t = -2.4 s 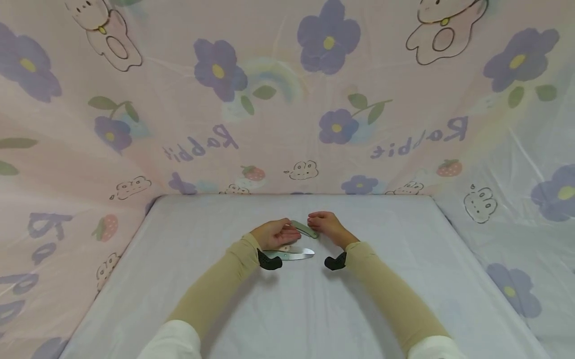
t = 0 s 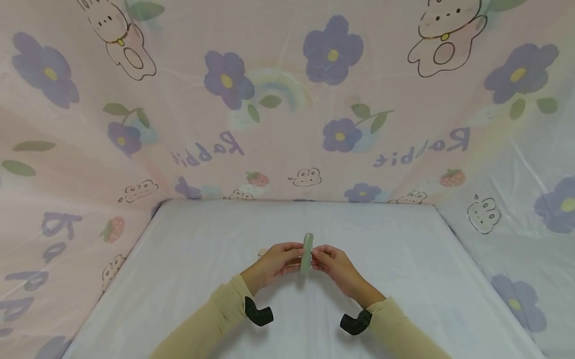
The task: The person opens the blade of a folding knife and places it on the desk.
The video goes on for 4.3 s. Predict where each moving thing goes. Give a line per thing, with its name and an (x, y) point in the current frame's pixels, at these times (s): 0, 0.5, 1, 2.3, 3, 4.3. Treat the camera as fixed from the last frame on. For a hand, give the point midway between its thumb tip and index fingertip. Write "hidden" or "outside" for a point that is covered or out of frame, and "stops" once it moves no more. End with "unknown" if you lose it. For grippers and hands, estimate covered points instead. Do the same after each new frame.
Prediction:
olive green folding knife: (306, 253) (304, 275) (302, 292) (296, 298) (293, 301) (283, 284)
left hand: (308, 250) (307, 273) (305, 288) (297, 293) (295, 292) (271, 280)
right hand: (315, 254) (311, 276) (309, 291) (308, 289) (309, 291) (316, 284)

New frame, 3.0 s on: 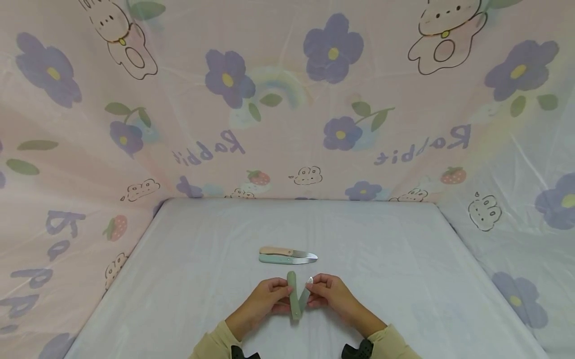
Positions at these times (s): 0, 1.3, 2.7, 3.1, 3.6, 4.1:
olive green folding knife: (295, 298) (284, 282) (284, 273) (284, 270) stops
left hand: (296, 290) (273, 278) (271, 274) stops
right hand: (310, 289) (317, 282) (316, 275) stops

